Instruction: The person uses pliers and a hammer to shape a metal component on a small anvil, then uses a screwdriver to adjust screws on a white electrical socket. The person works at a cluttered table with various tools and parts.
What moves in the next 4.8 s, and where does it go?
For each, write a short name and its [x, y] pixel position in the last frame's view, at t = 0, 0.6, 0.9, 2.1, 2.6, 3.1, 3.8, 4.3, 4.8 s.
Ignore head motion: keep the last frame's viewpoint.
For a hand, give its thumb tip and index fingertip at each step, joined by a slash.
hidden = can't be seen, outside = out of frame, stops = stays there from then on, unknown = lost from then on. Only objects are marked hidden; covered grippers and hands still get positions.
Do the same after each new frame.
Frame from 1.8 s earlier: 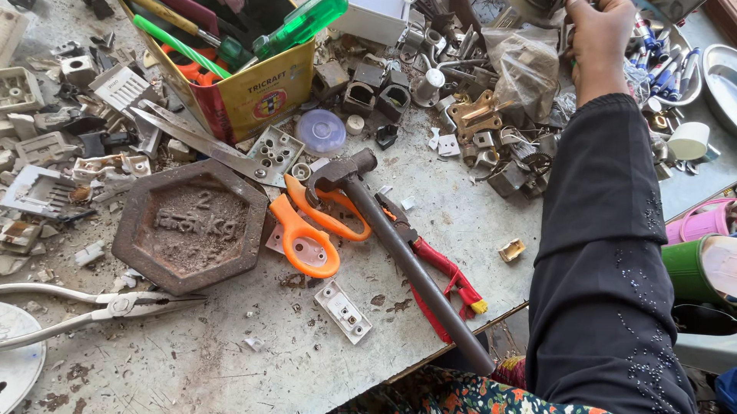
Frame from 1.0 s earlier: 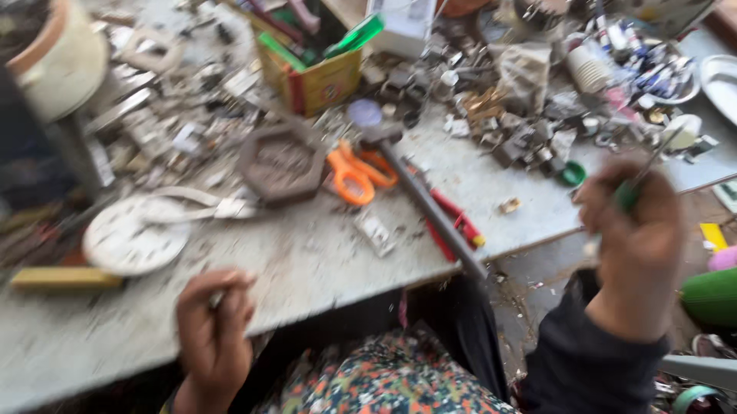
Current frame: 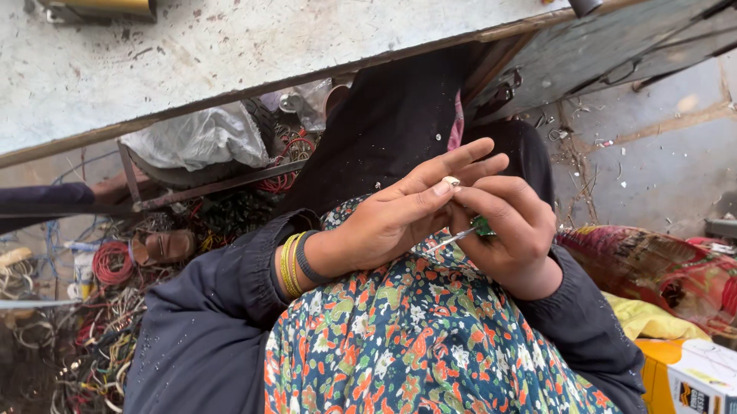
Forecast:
green-handled screwdriver: [472, 230] [511, 201] [481, 218] [465, 226] [472, 185] [486, 195] [502, 209] [472, 197] [473, 197]
small white plastic switch part: [450, 183] [451, 184] [421, 159] [416, 170] [420, 158] [419, 150] [439, 171] [409, 137] [410, 139]
left hand: [442, 183]/[481, 152] [438, 178]/[466, 171] [407, 154]/[438, 138] [409, 183]/[429, 160] [413, 172]/[428, 145] [413, 163]/[427, 137] [427, 168]/[447, 152] [398, 137]/[418, 117] [399, 139]/[418, 117]
right hand: [456, 201]/[461, 188] [480, 193]/[494, 164] [481, 235]/[467, 189] [484, 237]/[445, 215] [489, 208]/[487, 172] [486, 207]/[493, 175] [480, 191]/[493, 175] [472, 214]/[465, 174] [476, 211]/[466, 175]

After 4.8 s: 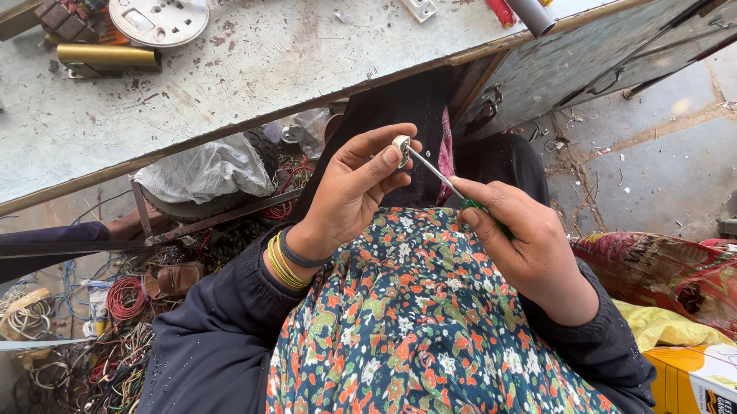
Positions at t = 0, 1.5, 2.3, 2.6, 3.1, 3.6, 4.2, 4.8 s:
green-handled screwdriver: [464, 199] [489, 188] [498, 187] [458, 204] [458, 216] [450, 229] [454, 235] [468, 231]
small white plastic switch part: [401, 151] [425, 171] [441, 182] stops
left hand: [390, 152]/[407, 129] [417, 170]/[433, 153] [428, 183]/[445, 165] stops
right hand: [468, 213]/[455, 179] [476, 187]/[478, 171] [476, 188]/[475, 170] [452, 195]/[451, 175] [448, 196]/[450, 177] [447, 197]/[449, 182] [451, 193]/[445, 176] [452, 191]/[452, 169]

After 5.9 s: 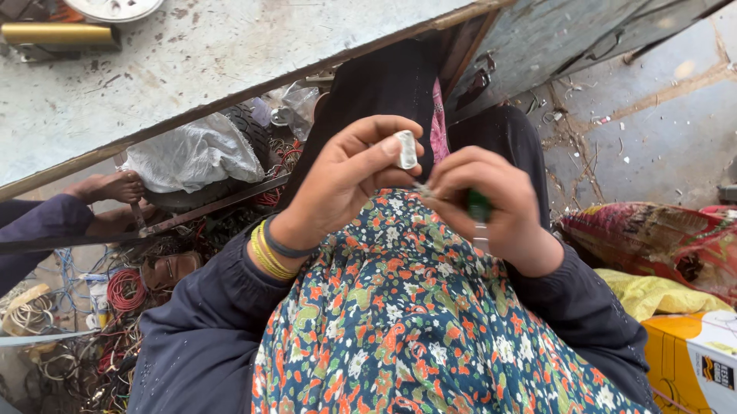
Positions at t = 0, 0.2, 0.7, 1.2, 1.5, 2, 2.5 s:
green-handled screwdriver: [479, 214] [484, 228] [490, 219] [561, 167] [688, 59] [696, 67] [657, 119]
small white plastic switch part: [405, 149] [401, 163] [386, 174] [330, 160] [296, 151] [239, 137] [249, 132]
small metal contact piece: [423, 190] [435, 181] [441, 187] [499, 142] hidden hidden hidden
left hand: [390, 142]/[412, 127] [398, 157]/[426, 144] [419, 187]/[424, 184] [386, 159]/[393, 143] [280, 110]/[280, 106] [270, 100]/[262, 96] [278, 92]/[274, 90]
right hand: [425, 206]/[436, 193] [440, 195]/[453, 185] [438, 194]/[448, 178] [517, 145]/[521, 137] [633, 54]/[637, 49] [647, 50]/[654, 43] [604, 102]/[611, 90]

